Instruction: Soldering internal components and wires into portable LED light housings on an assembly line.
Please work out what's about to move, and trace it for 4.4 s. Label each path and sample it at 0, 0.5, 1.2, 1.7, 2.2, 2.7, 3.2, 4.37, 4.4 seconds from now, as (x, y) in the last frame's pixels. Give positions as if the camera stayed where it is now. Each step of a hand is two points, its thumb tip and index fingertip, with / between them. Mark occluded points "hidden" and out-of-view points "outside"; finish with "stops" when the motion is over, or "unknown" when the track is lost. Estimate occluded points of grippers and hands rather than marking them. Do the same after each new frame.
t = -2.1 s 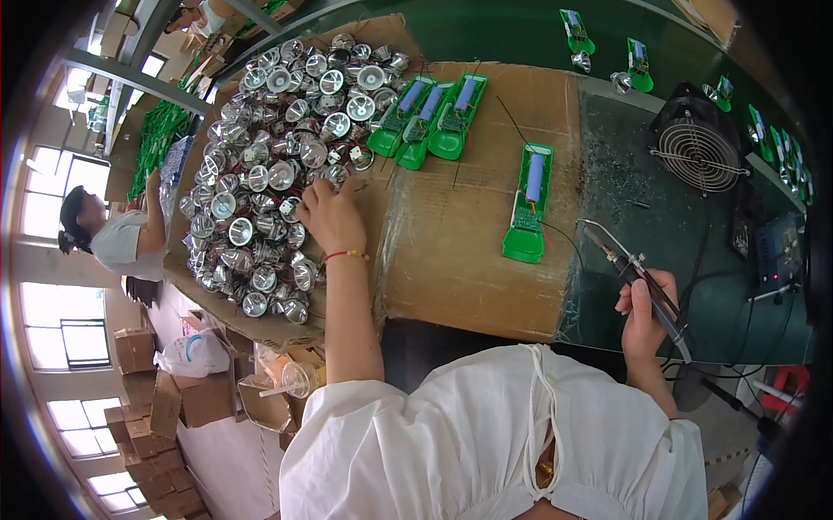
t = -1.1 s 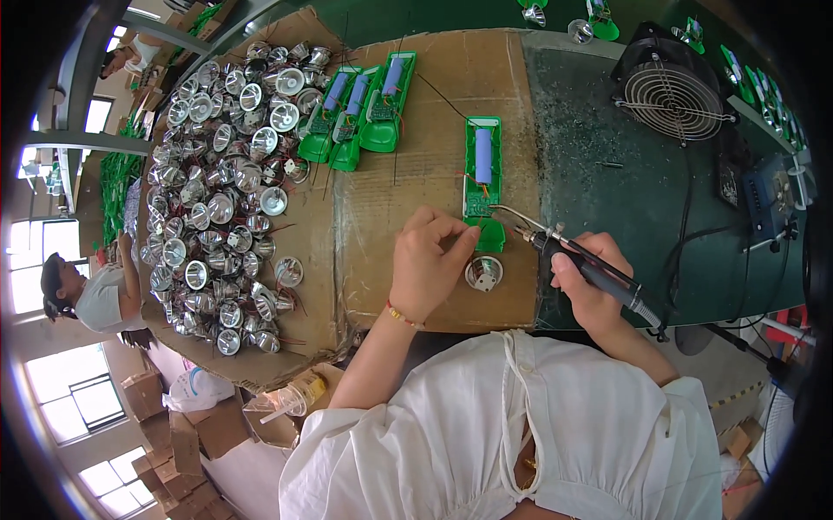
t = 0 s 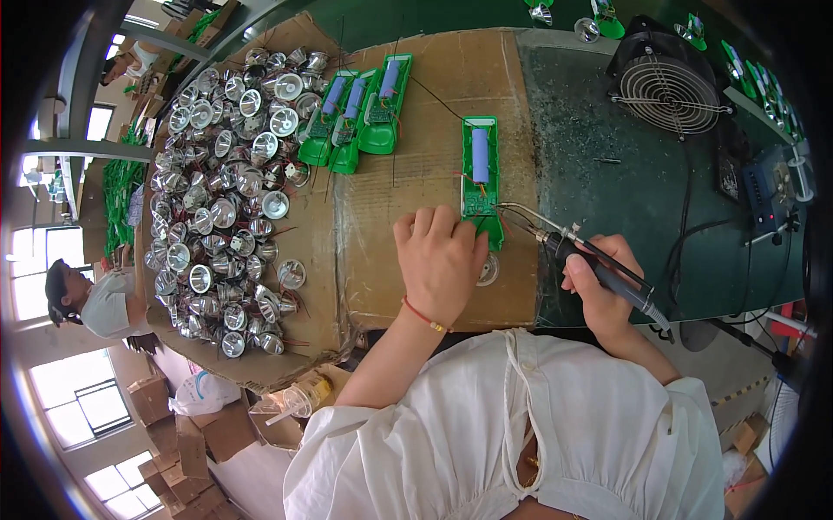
soldering iron with solder feeder: (590, 261) (579, 256) (582, 252) (572, 254) (608, 240) (628, 232) (633, 215) (638, 219) (638, 220)
green light housing with battery: (480, 181) (480, 181) (480, 181) (480, 181) (480, 176) (471, 8) outside stops
green light housing with battery: (385, 104) (385, 104) (385, 104) (385, 104) (385, 104) (385, 104) (415, 119) (467, 197) (467, 197)
silver LED reflector with wires: (485, 269) (475, 258) (476, 261) (477, 260) (477, 257) (479, 55) (475, 30) stops
left hand: (479, 231)/(469, 233) (463, 225)/(458, 229) (464, 224)/(459, 230) (463, 226)/(458, 230) (458, 225)/(452, 228) (449, 38)/(435, 47) (430, 155)/(423, 172) (333, 210)/(332, 205) (354, 215)/(354, 212)
right hand: (571, 256)/(581, 247) (554, 244)/(565, 240) (559, 240)/(567, 239) (548, 245)/(559, 241) (590, 231)/(598, 227) (608, 220)/(615, 217) (620, 208)/(621, 205) stops

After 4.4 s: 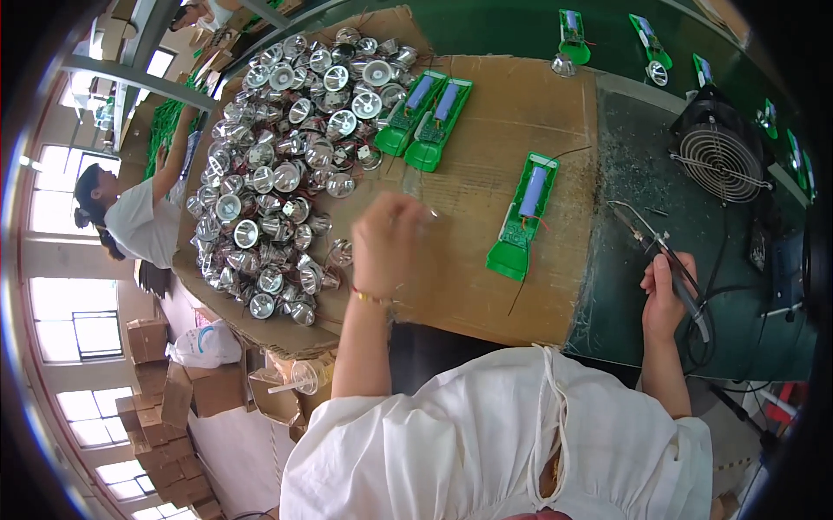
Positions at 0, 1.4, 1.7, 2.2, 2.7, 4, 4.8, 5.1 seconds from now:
soldering iron with solder feeder: (670, 268) (606, 305) (607, 306) (602, 303) (595, 291) (604, 294) (639, 282) (640, 281)
green light housing with battery: (525, 216) (525, 216) (525, 216) (520, 213) (540, 29) stops
silver LED reflector with wires: (424, 217) hidden (472, 261) hidden hidden hidden hidden (475, 279)
left hand: (410, 209)/(411, 207) (505, 247)/(495, 248) (497, 255)/(494, 248) (501, 262)/(502, 253) (501, 248)/(492, 251) (502, 249)/(491, 254) (501, 251)/(489, 256) (486, 248)/(481, 246)
right hand: (660, 253)/(661, 252) (586, 296)/(598, 295) (589, 297)/(601, 296) (583, 295)/(594, 290) (574, 280)/(586, 280) (586, 282)/(593, 282) (630, 269)/(634, 264) (631, 269)/(633, 267)

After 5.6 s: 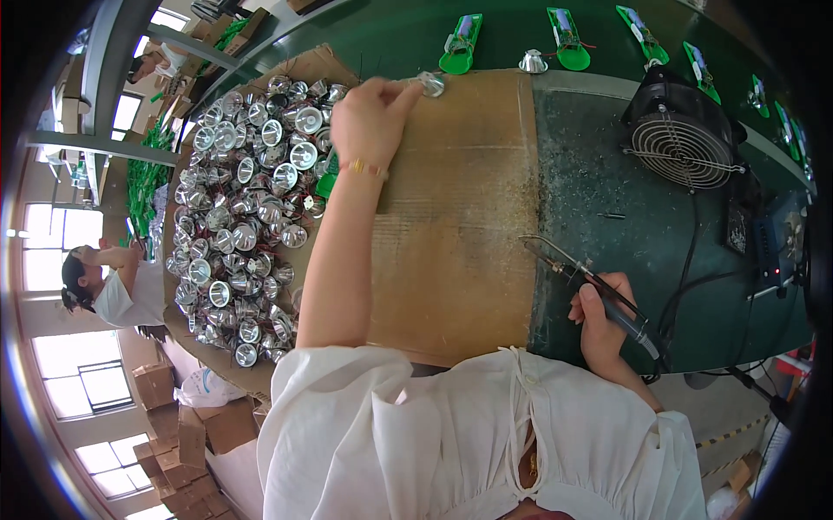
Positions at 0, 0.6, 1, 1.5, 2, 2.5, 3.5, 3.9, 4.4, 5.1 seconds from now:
soldering iron with solder feeder: (600, 296) (613, 288) (606, 287) (610, 291) (616, 296) (563, 314) (547, 309) (592, 289) (568, 317) (573, 308)
green light housing with battery: (413, 187) (459, 223) (474, 229) stops
silver LED reflector with wires: (431, 84) (464, 78) stops
silver LED reflector with wires: hidden hidden hidden (342, 265) (359, 301) (437, 328) (439, 326) (440, 325) (435, 326) hidden
left hand: (413, 95)/(394, 104) (487, 276)/(462, 289) (311, 208)/(303, 220) (376, 257)/(370, 261) (374, 257)/(374, 251) (459, 269)/(454, 271) unknown
right hand: (584, 283)/(588, 281) (601, 274)/(604, 272) (592, 272)/(595, 273) (594, 273)/(598, 272) (596, 279)/(600, 280) (541, 305)/(554, 302) (519, 300)/(535, 298) (572, 280)/(586, 270) (541, 307)/(554, 300) (550, 297)/(563, 296)

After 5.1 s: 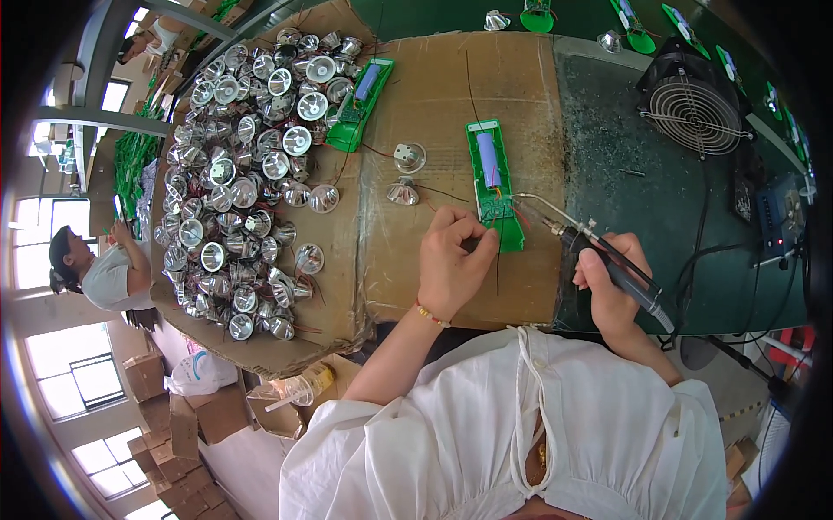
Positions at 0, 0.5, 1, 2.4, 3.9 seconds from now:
soldering iron with solder feeder: (605, 261) (631, 249) (640, 239) (640, 230) (590, 261)
green light housing with battery: (493, 186) (489, 188) (474, 45) (507, 6) (507, 6)
silver LED reflector with wires: hidden hidden (480, 99) (449, 18) (449, 18)
left hand: (490, 230)/(485, 234) (484, 235)/(477, 237) (471, 67)/(462, 82) (408, 188)/(396, 193) (488, 214)/(477, 219)
right hand: (582, 250)/(593, 250) (609, 235)/(619, 237) (622, 221)/(628, 224) (628, 218)/(631, 217) (567, 250)/(579, 247)

